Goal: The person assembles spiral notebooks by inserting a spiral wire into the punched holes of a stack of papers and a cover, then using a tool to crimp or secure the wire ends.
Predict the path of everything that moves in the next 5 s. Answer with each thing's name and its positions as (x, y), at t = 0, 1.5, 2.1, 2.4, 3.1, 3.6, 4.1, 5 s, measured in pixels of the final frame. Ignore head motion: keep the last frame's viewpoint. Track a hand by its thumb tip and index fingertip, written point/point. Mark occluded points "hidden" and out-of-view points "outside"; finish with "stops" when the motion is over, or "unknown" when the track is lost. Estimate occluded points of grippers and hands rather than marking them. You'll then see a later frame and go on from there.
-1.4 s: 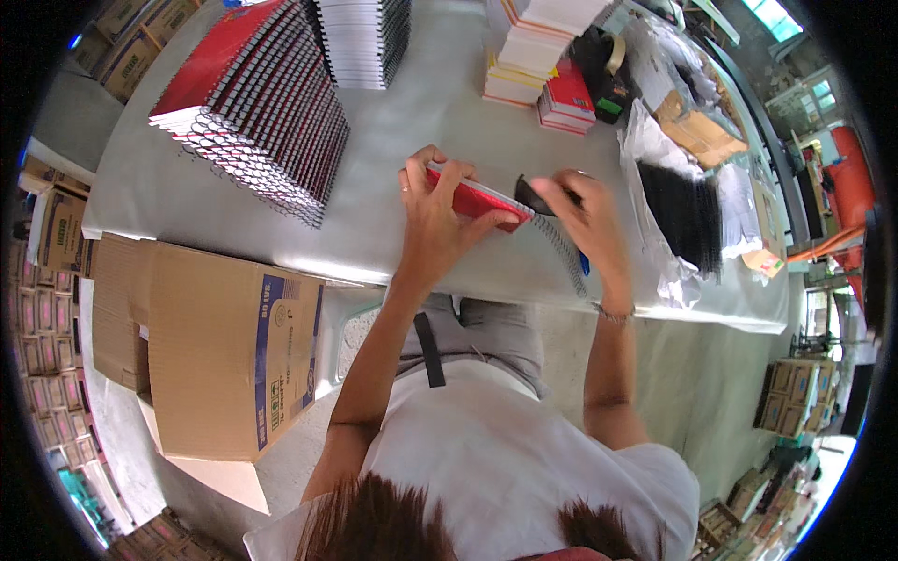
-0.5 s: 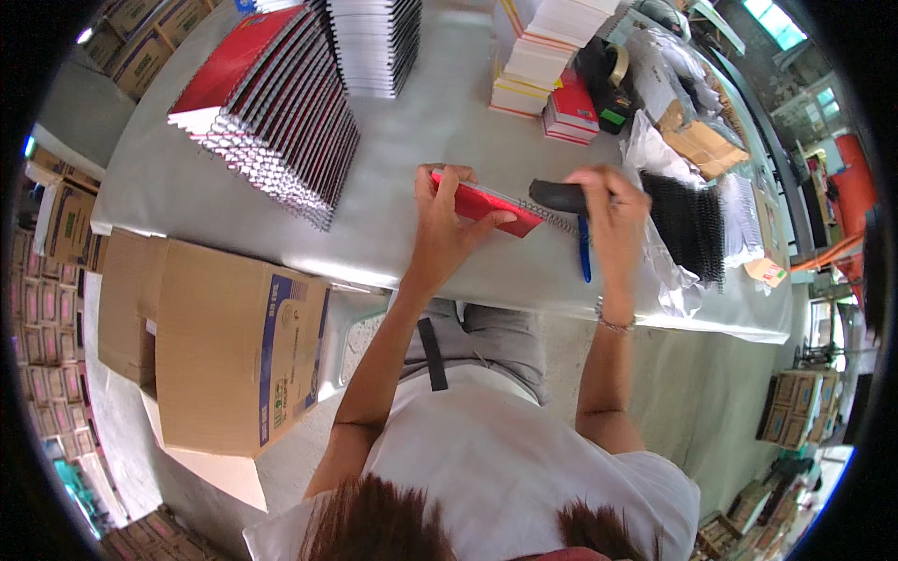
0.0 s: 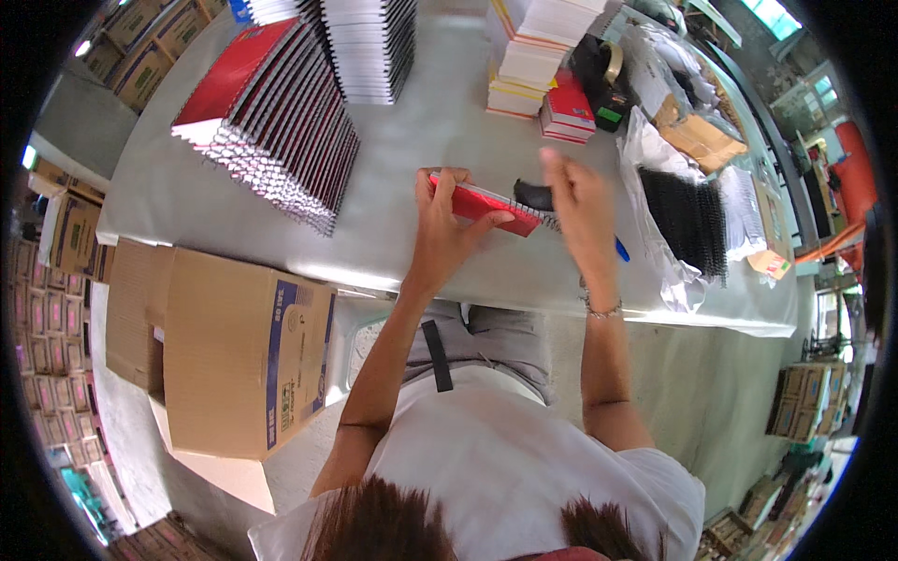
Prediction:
black rubber pad: (536, 195) (534, 153) (516, 176) (517, 172) (543, 167) (530, 160) (512, 161) (498, 158)
black spiral coil: (539, 215) (532, 186) (524, 191) (521, 187) (533, 190) (520, 179) (509, 176) (492, 176)
left hand: (511, 215)/(469, 179) (486, 199)/(469, 176) (481, 195)/(472, 178) stops
right hand: (554, 151)/(558, 181) (530, 152)/(544, 148) (531, 161)/(532, 157) (535, 161)/(532, 156) (548, 153)/(541, 150) (546, 156)/(533, 151) (532, 151)/(519, 145) (516, 151)/(502, 144)

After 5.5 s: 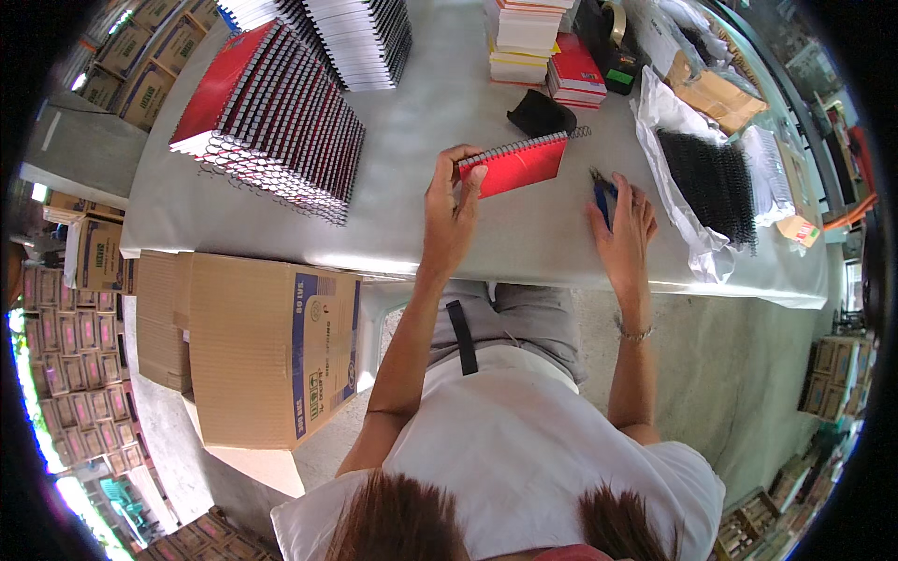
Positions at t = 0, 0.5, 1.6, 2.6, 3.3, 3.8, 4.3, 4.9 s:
small red notebook: (514, 165) (522, 169) (191, 70) (231, 70) (212, 88) stops
small red notebook: (577, 65) (577, 65) (577, 65) (577, 65) (593, 60) (572, 134) (526, 186) (519, 180)
blue-handled pliers: (605, 196) (491, 224) (598, 195) stops
black spiral coil: (522, 144) (530, 153) (145, 78) (197, 75) (168, 83) hidden hidden hidden
left hand: (482, 168)/(474, 154) (471, 182)/(480, 160) (136, 106)/(136, 103) (148, 122)/(191, 91) (124, 245)/(128, 183) (509, 134)/(519, 117) (548, 207)/(519, 174) (540, 195)/(517, 174)
right hand: (598, 206)/(620, 178) (489, 233)/(499, 195) (596, 183)/(601, 171) (590, 93)/(601, 77) (607, 87)/(628, 72) (639, 165)/(650, 134) (666, 161)/(670, 146) (687, 140)/(687, 127)

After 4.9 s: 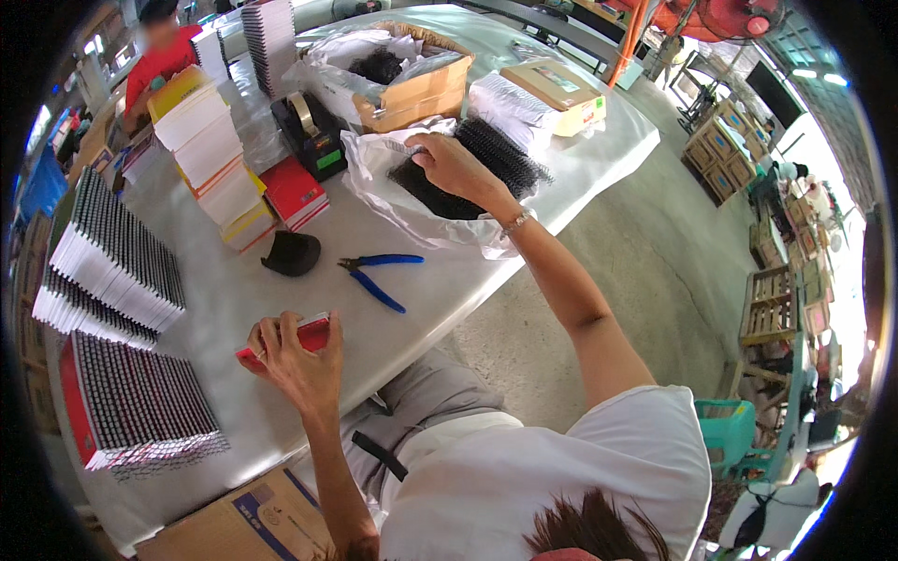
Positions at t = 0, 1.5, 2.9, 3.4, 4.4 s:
small red notebook: (290, 339) (276, 350) (269, 357) stops
black rubber pad: (292, 254) (292, 254) (302, 264) (310, 295) (294, 310)
black spiral coil: hidden (352, 293) (340, 310) (333, 318) (318, 331)
left hand: (328, 321)/(298, 322) (334, 322)/(303, 317) (310, 333)/(251, 336) stops
right hand: (415, 160)/(408, 149) (346, 299)/(339, 294) (316, 247)/(324, 247) (295, 266)/(318, 268) (263, 294)/(301, 287)

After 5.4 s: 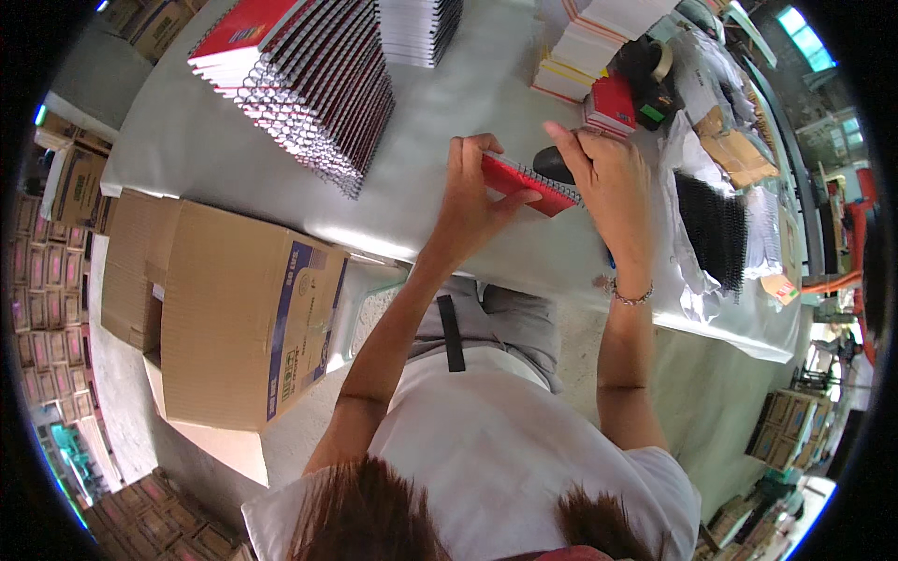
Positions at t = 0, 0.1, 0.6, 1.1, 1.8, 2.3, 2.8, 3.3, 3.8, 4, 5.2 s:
small red notebook: (526, 187) (524, 191) (520, 184) (516, 181) (503, 179) (512, 179) (523, 176) (533, 182) (535, 179) (536, 177) outside
black rubber pad: (556, 165) (585, 170) (548, 160) (537, 151) (530, 142) (548, 129) (593, 156) stops
blue-handled pliers: (612, 255) (612, 255) (612, 255) (612, 255) (612, 255) (612, 255) (612, 255) (604, 228) (516, 229) (515, 228) (641, 222)
black spiral coil: (560, 189) (565, 197) (546, 183) (531, 171) (510, 169) (511, 168) (526, 160) (540, 171) (533, 164) (534, 163) outside
left hand: (537, 201)/(495, 147) (535, 199)/(492, 146) (536, 198)/(483, 134) (532, 197)/(478, 131) (523, 191)/(476, 131) (522, 189)/(477, 134) (499, 166)/(486, 144) (499, 170)/(497, 158) (473, 182)/(493, 160) (473, 185)/(492, 160) outside
right hand: (569, 130)/(591, 163) (580, 128)/(598, 165) (555, 121)/(580, 156) (536, 114)/(559, 150) (504, 109)/(527, 138) (531, 103)/(548, 132) (610, 160)/(625, 142) (558, 244)/(593, 205) (487, 242)/(510, 199) (486, 242)/(507, 203) (599, 204)/(609, 173)

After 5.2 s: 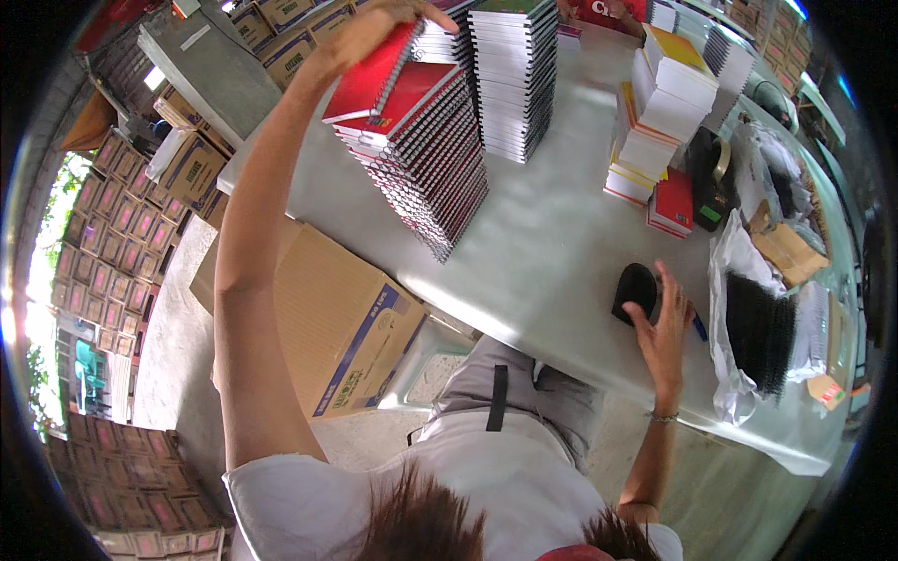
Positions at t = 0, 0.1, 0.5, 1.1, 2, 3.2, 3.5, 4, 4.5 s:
small red notebook: (370, 73) (379, 86) (406, 97) (405, 94) (394, 101) stops
small red notebook: (673, 198) (673, 198) (673, 198) (673, 198) (711, 206) (585, 264) (565, 262) stops
black rubber pad: (636, 293) (633, 293) (665, 254) stops
black spiral coil: (397, 69) (404, 81) (434, 95) (426, 99) (423, 106) stops
left hand: (414, 13)/(441, 25) (438, 30)/(461, 50) (454, 61)/(482, 76) (463, 45)/(475, 57) (641, 219)/(635, 185) (621, 297)/(597, 251) (605, 286)/(586, 256) stops
right hand: (646, 296)/(659, 268) (644, 294)/(650, 265) (689, 233)/(699, 213) (689, 192)/(710, 200) (712, 238)/(714, 243) (766, 303)/(769, 285) (708, 269)/(706, 254) (631, 286)/(632, 271) (624, 287)/(626, 278)

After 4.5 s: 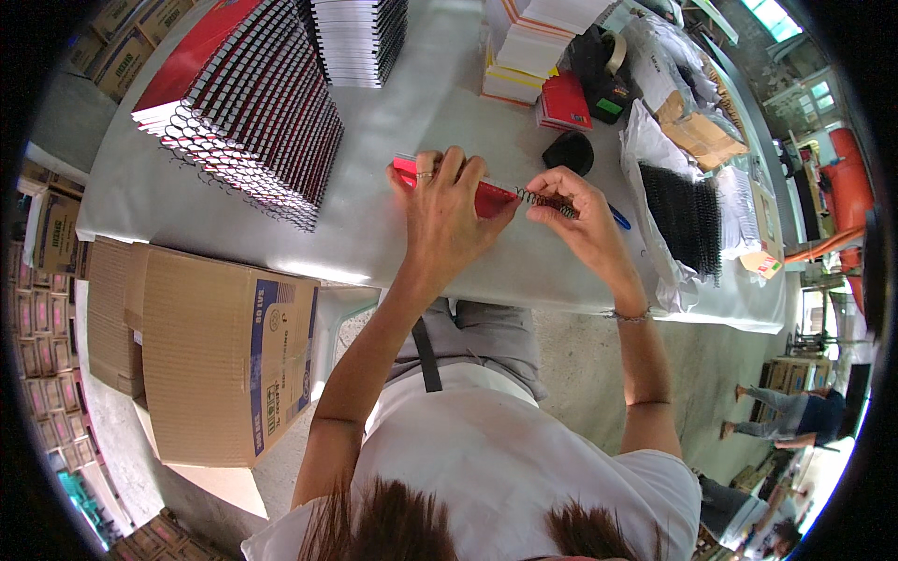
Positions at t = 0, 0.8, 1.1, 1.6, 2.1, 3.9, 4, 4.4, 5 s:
black rubber pad: (568, 153) (568, 153) (568, 153) (525, 162) (544, 170) (514, 175) (503, 172) (510, 170) (526, 214)
black spiral coil: (549, 202) (549, 204) (550, 204) (548, 235) (549, 223) (520, 199) (510, 192) (507, 186) (534, 174)
left hand: (507, 208)/(483, 177) (467, 184)/(465, 150) (466, 191)/(457, 172) (471, 207)/(456, 182) (502, 215)/(439, 163) (498, 205)/(436, 151) (498, 203)/(436, 149) (497, 203)/(436, 155) (481, 182)/(442, 157)
right hand: (533, 202)/(531, 191) (511, 187)/(518, 181) (588, 168)/(580, 143) (530, 198)/(534, 172) (569, 158)/(570, 158) (526, 123)/(535, 143) (522, 125)/(532, 145) (514, 123)/(525, 138) (494, 258)/(493, 253)

